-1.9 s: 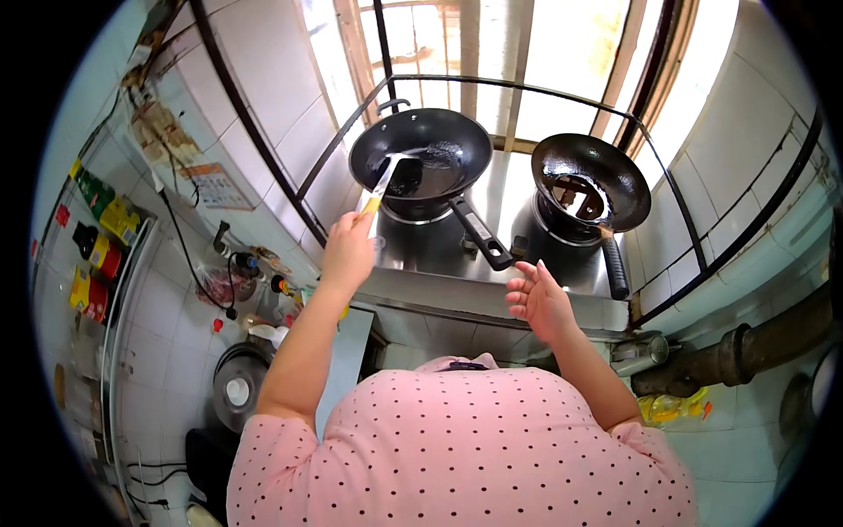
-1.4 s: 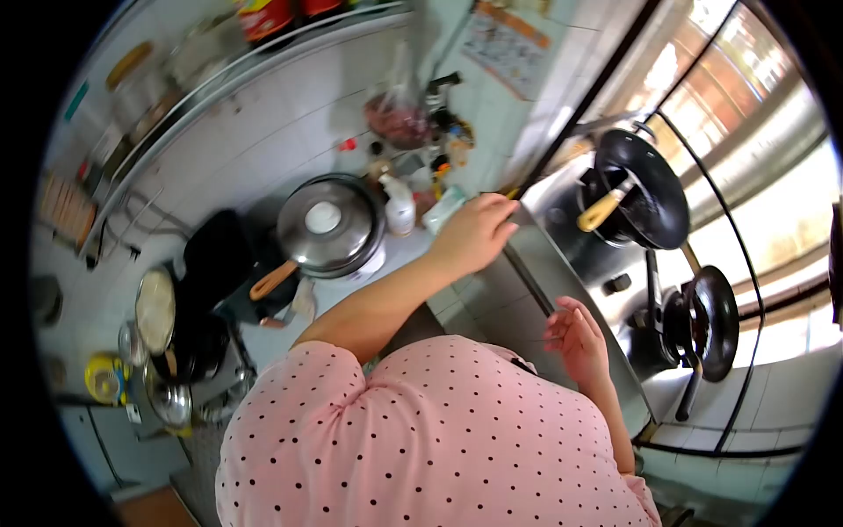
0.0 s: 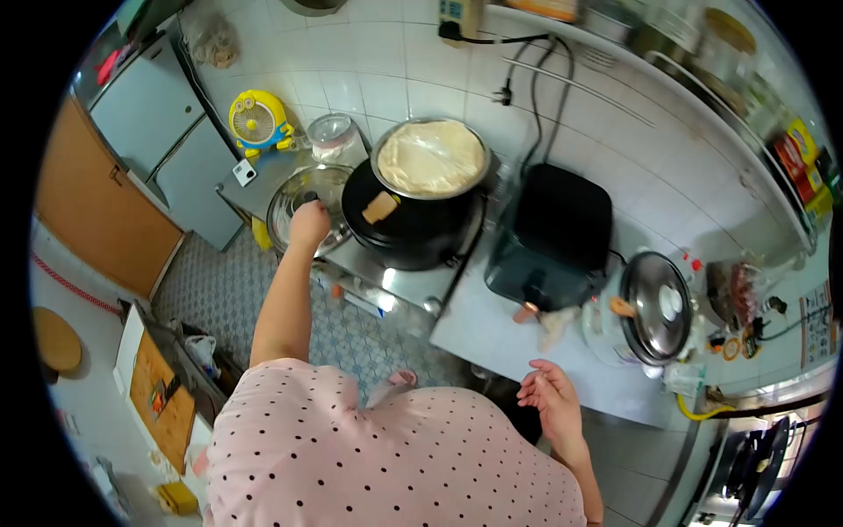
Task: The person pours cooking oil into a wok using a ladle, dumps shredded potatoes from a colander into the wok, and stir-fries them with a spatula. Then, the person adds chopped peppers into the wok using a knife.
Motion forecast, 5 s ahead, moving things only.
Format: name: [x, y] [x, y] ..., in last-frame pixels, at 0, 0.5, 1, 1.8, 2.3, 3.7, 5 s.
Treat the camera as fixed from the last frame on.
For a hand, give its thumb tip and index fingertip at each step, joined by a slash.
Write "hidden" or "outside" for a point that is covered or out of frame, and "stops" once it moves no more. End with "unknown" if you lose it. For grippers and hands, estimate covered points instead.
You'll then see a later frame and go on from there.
large steel lid with black knob: [311, 208] [313, 212] [286, 182] hidden hidden hidden hidden
left hand: [324, 211]/[325, 209] [313, 201]/[314, 198] [269, 182]/[273, 168] unknown
right hand: [539, 376]/[531, 364] [407, 288]/[405, 281] [377, 273]/[381, 258] outside unknown

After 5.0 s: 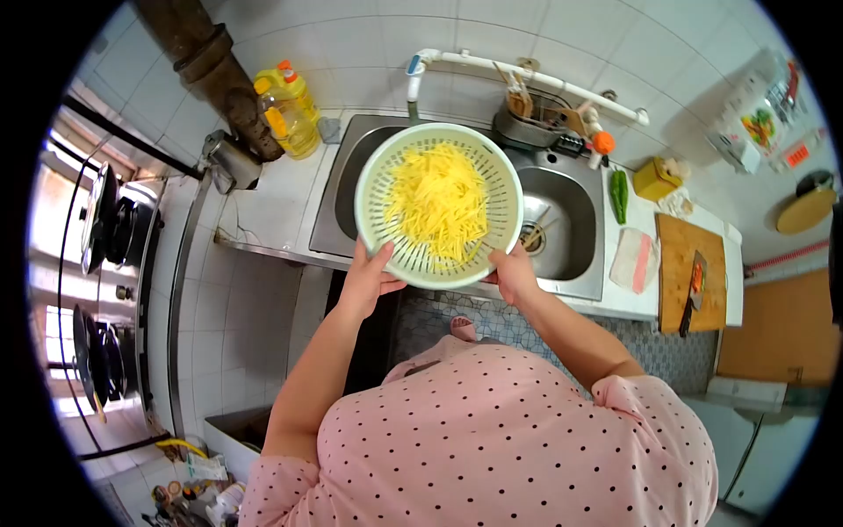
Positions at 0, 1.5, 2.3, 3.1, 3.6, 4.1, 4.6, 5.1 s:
metal spatula with yellow wooden handle: [97, 399] [97, 399] [97, 399] [76, 397] [79, 388] [83, 394] [77, 394] hidden
pale green plastic colander: [439, 206] [411, 195] [388, 198] [182, 281] [163, 286] [157, 288] [158, 322] [69, 393]
shredded potatoes: [439, 202] [407, 189] [379, 210] [169, 296] [153, 300] [147, 302] [148, 317] [74, 390]
left hand: [393, 248]/[376, 234] [386, 248]/[379, 233] [323, 236]/[302, 231] [87, 428]/[82, 415] [89, 410]/[87, 402] [104, 414]/[94, 412] [150, 348]/[126, 319] [94, 415]/[64, 383]
right hand: [491, 253]/[492, 232] [471, 214]/[460, 198] [438, 223]/[425, 212] [164, 289]/[171, 288] [148, 279]/[154, 282] [142, 281]/[148, 285] [148, 302]/[154, 305] [61, 346]/[71, 358]

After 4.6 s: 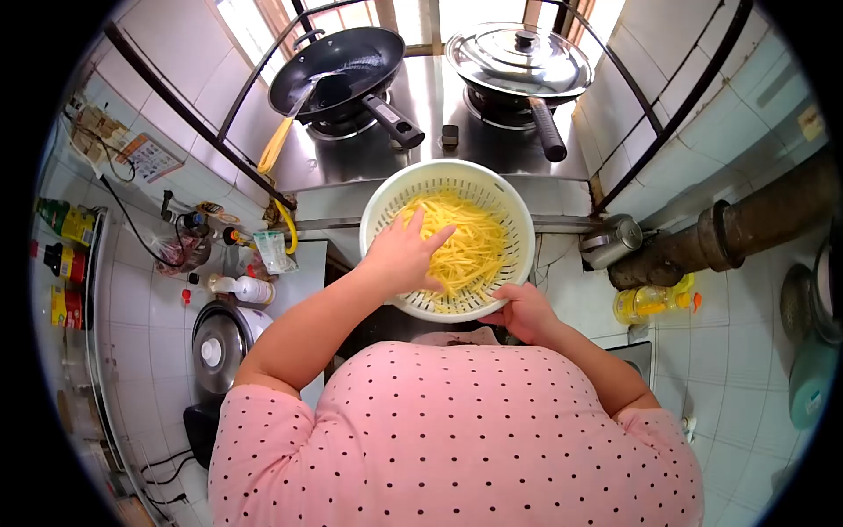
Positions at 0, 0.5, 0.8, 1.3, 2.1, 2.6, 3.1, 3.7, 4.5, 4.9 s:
metal spatula with yellow wooden handle: [287, 121] hidden hidden hidden [288, 97] [284, 83] [271, 77] [251, 70] [285, 57] [300, 90]
pale green plastic colander: [447, 240] [291, 169] [308, 38] [306, 22] [326, 3] [332, 9] outside outside outside [322, 4]
shredded potatoes: [454, 242] [306, 175] [329, 42] [339, 44] [337, 76] [331, 76] [328, 71] [337, 65] stops
left hand: [434, 289]/[449, 227] [303, 260]/[302, 145] [326, 85]/[337, 13] [330, 70]/[337, 58] [276, 145]/[281, 129] [249, 107]/[258, 103] [228, 110]/[245, 97] [228, 52]/[224, 66] [264, 82]/[262, 84] [294, 118]/[288, 100]
right hand: [493, 293]/[482, 275] [386, 179]/[368, 181] [373, 31]/[368, 14] [361, 10]/outside [378, 8]/outside [389, 15]/outside [394, 9]/outside [398, 8]/outside [400, 5]/outside [394, 10]/outside

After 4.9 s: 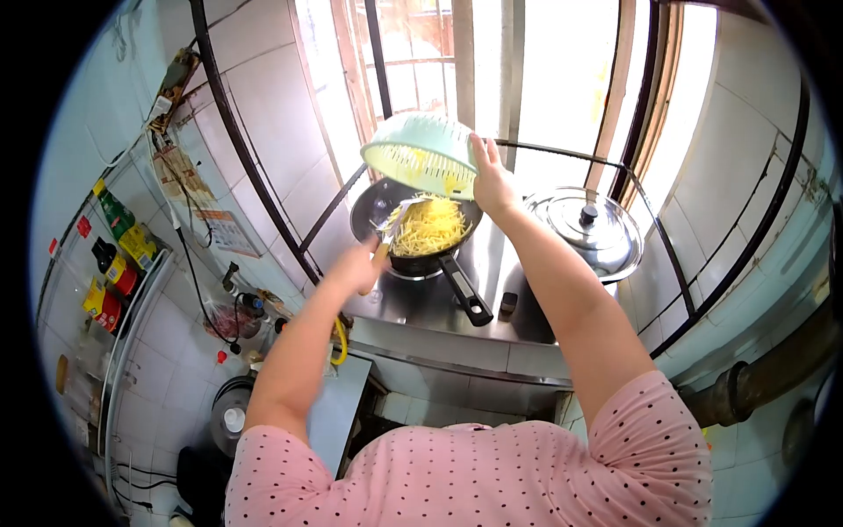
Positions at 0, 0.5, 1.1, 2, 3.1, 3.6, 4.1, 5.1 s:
pale green plastic colander: [424, 155] [415, 137] [411, 132] [464, 120] [447, 122] [420, 134] [463, 120] [465, 438]
left hand: [378, 259]/[374, 237] [377, 128]/[353, 114] [347, 124]/[331, 112] [379, 173]/[370, 158] [422, 165]/[420, 161] [458, 127]/[451, 128] [412, 178]/[405, 177] [386, 440]/[362, 408]
right hand: [486, 180]/[477, 136] [472, 158]/[461, 121] [477, 150]/[467, 117] [506, 161]/[513, 137] [500, 167]/[512, 133] [484, 180]/[502, 139] [516, 179]/[533, 146] [478, 459]/[490, 430]

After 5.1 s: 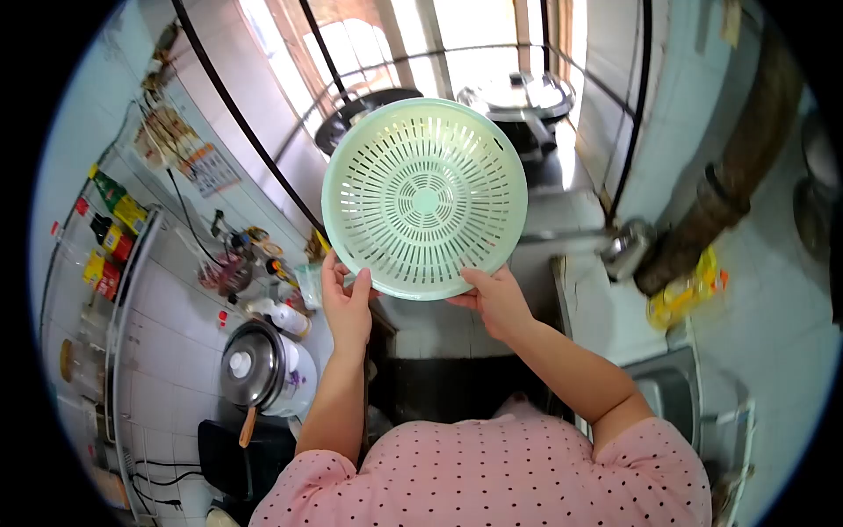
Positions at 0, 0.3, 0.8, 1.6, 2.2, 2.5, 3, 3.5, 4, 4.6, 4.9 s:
metal spatula with yellow wooden handle: hidden hidden hidden hidden [342, 143] [344, 135] [329, 112] [346, 132] [355, 121] stops
pale green plastic colander: [424, 199] [454, 364] [549, 417] [558, 415] hidden hidden hidden hidden hidden hidden hidden
left hand: [364, 269]/[338, 246] [411, 389]/[399, 371] [485, 442]/[484, 427] [461, 413]/[461, 399] [341, 167]/[335, 152] [331, 165]/[331, 147] [301, 123]/[303, 120] [334, 170]/[333, 153] [478, 128]/[485, 110] [508, 137]/[513, 123] [466, 122]/[469, 109]
right hand: [463, 268]/[469, 245] [478, 395]/[475, 386] [549, 437]/[545, 438] [511, 387]/[509, 385] [464, 165]/[451, 173] [432, 136]/[419, 145] [418, 144]/[412, 143] [451, 136]/[447, 145] [554, 120]/[541, 128] [583, 134]/[571, 126] [616, 129]/[579, 132]

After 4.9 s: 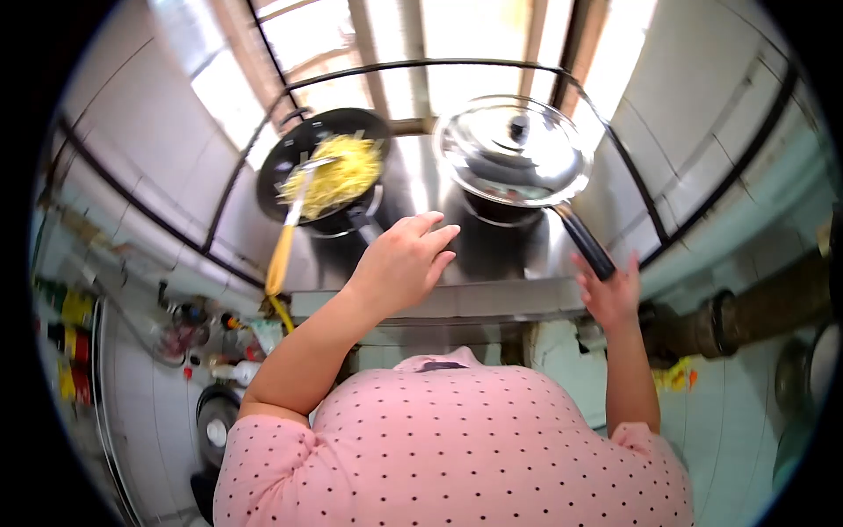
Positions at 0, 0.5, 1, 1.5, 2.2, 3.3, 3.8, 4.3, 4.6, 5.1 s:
metal spatula with yellow wooden handle: [290, 224] [272, 215] [259, 191] [246, 202] [216, 184] [293, 141] [244, 205] [243, 188] [273, 183] [265, 143]
shredded potatoes: [333, 174] [333, 174] [335, 165] [323, 168] [300, 168] [336, 164] [304, 167] [324, 160] [336, 155] [332, 169]
left hand: [447, 256]/[453, 229] [253, 270]/[254, 238] [229, 236]/[232, 219] [214, 248]/[221, 223] [198, 168]/[195, 174] [255, 163]/[265, 154] [201, 235]/[207, 220] [215, 180]/[204, 190] [256, 206]/[245, 216] [230, 162]/[238, 157]
right hand: [636, 251]/[590, 239] [392, 237]/[379, 246] [374, 254]/[370, 247] [373, 254]/[369, 245] [389, 244]/[384, 232] [382, 263]/[377, 241] [383, 260]/[377, 239] [385, 275]/[392, 225] stops

